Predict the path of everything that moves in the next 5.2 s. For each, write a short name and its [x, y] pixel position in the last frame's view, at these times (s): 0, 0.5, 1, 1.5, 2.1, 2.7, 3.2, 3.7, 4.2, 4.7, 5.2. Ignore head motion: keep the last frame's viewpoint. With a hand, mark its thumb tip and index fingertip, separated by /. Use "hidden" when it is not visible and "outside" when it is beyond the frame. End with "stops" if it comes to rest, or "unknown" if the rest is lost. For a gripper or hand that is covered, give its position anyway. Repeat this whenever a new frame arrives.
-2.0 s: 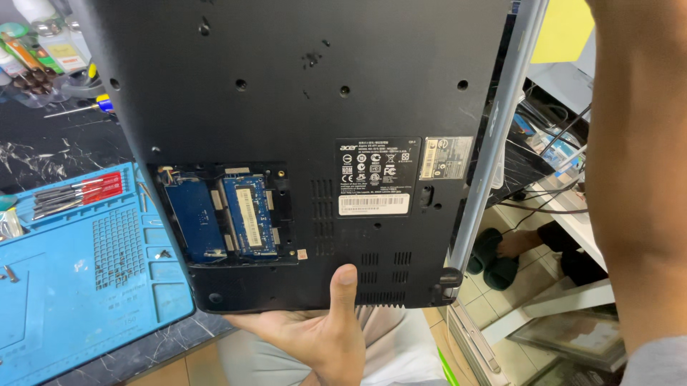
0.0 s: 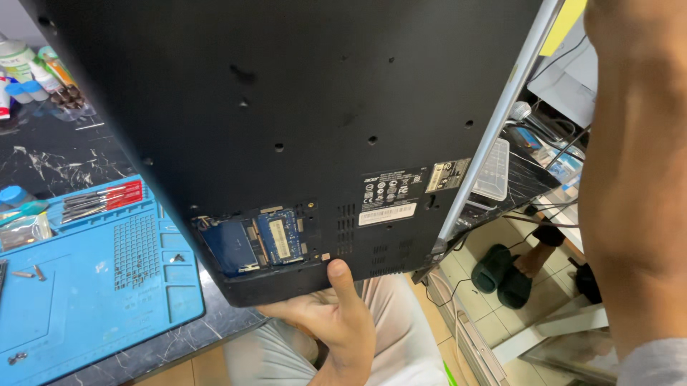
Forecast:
silver Acer laptop: [311, 134] [330, 135] [350, 118] [402, 144] [384, 186] [349, 195] [329, 190] [305, 178] [294, 178] [295, 183] [293, 187]
orange plastic pry tool: hidden hidden hidden [555, 88] [489, 115] [441, 124] [408, 119] [394, 110] [367, 109] [364, 114] [362, 107]
left hand: [335, 270]/[249, 280] [326, 269]/[245, 271] [305, 273]/[198, 285] [332, 262]/[228, 288] [339, 284]/[339, 293] [281, 319]/[279, 324] [280, 344]/[281, 306] [206, 258]/[225, 225] [234, 238]/[212, 241] [230, 234]/[216, 258] [215, 227]/[207, 248]
right hand: [633, 5]/[611, 15] outside/[646, 3] outside/[587, 3] [532, 88]/[521, 105] [487, 122]/[471, 137] [445, 181]/[423, 147] [384, 132]/[410, 137] [361, 136]/[391, 132] [339, 136]/[365, 126] [338, 134]/[361, 132] [346, 117]/[361, 123]

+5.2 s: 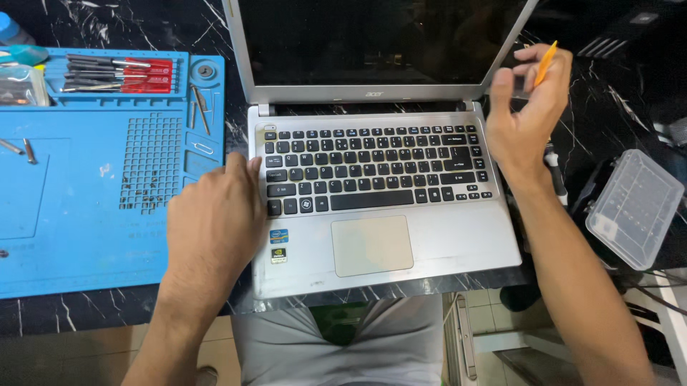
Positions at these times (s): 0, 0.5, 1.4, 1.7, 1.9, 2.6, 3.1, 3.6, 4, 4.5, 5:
orange plastic pry tool: [544, 66] [395, 191] [346, 214] [355, 212] [368, 188] [383, 190] [397, 196] [395, 192] [399, 187] [406, 181] [399, 197]
left hand: [260, 171]/[242, 193] [240, 230]/[267, 188] [270, 227]/[288, 203] [273, 232]/[288, 206] [279, 231]/[288, 208] [339, 231]/[342, 222] [314, 230]/[321, 204] [305, 228]/[317, 202] [305, 225]/[318, 198] [308, 223]/[318, 196] [309, 221]/[320, 197]
right hand: [510, 74]/[521, 90] [406, 210]/[379, 188] [377, 224]/[352, 225] [342, 225]/[336, 225] [373, 209]/[356, 200] [388, 199]/[395, 188] [385, 216]/[386, 215] [384, 212]/[387, 208] [390, 207]/[389, 200] [398, 201]/[394, 199] [394, 215]/[394, 209]

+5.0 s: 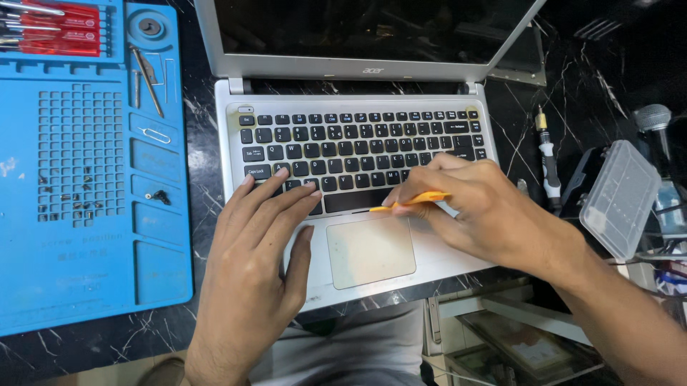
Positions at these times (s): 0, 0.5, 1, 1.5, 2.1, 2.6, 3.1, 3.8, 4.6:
orange plastic pry tool: [411, 200] [403, 211] [395, 212] [390, 202] [393, 250] [389, 244] [375, 241] [336, 251] [390, 206]
left hand: [307, 232]/[320, 203] [308, 236]/[321, 207] [308, 238]/[320, 207] [308, 240]/[320, 208] [307, 240]/[323, 210] [305, 240]/[320, 210] [308, 242]/[320, 211] [248, 268]/[286, 194] [242, 268]/[285, 190]
right hand: [404, 220]/[407, 215] [403, 212]/[395, 219] [382, 222]/[387, 224] [377, 215]/[382, 219] [377, 247]/[396, 257] [376, 248]/[378, 247] [367, 248]/[359, 243] [318, 261]/[336, 262] [373, 233]/[378, 223]

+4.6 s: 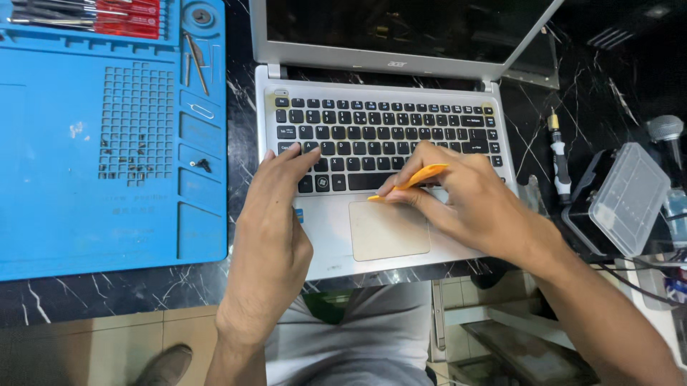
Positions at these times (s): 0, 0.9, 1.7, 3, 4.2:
orange plastic pry tool: [409, 181] [400, 190] [387, 210] [363, 228] [363, 216]
left hand: [274, 232]/[317, 161] [280, 228]/[317, 165] [281, 229]/[318, 166] [281, 233]/[321, 166] [273, 244]/[276, 146]
right hand: [393, 206]/[397, 197] [385, 197]/[400, 199] [373, 211]/[367, 205] [366, 205]/[356, 223] [347, 218]/[345, 210]

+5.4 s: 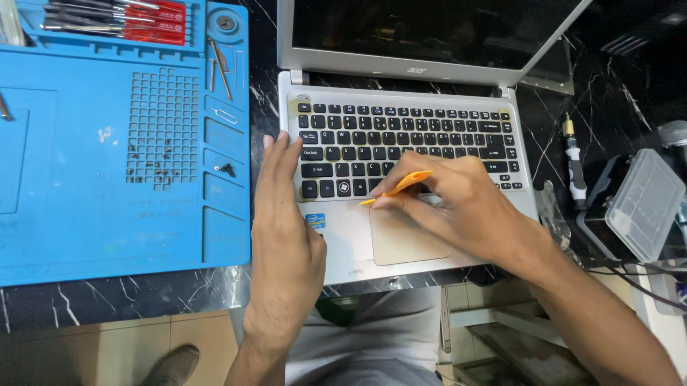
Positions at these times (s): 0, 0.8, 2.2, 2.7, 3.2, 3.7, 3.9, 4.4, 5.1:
orange plastic pry tool: [398, 187] [374, 207] [463, 194] [458, 197] [464, 195] [461, 188] [460, 187] [455, 184] [424, 207]
left hand: [288, 243]/[299, 149] [286, 244]/[294, 151] [290, 198]/[279, 149] [293, 199]/[284, 150] [291, 197]/[287, 147] [390, 232]/[396, 195] [392, 228]/[395, 193] [380, 221]/[394, 190] [360, 218]/[377, 193]
right hand: [380, 213]/[388, 205] [362, 211]/[377, 219] [435, 210]/[445, 204] [430, 209]/[442, 207] [434, 210]/[452, 205] [430, 205]/[444, 197] [430, 205]/[442, 198] [427, 202]/[438, 197] [397, 210]/[419, 214]

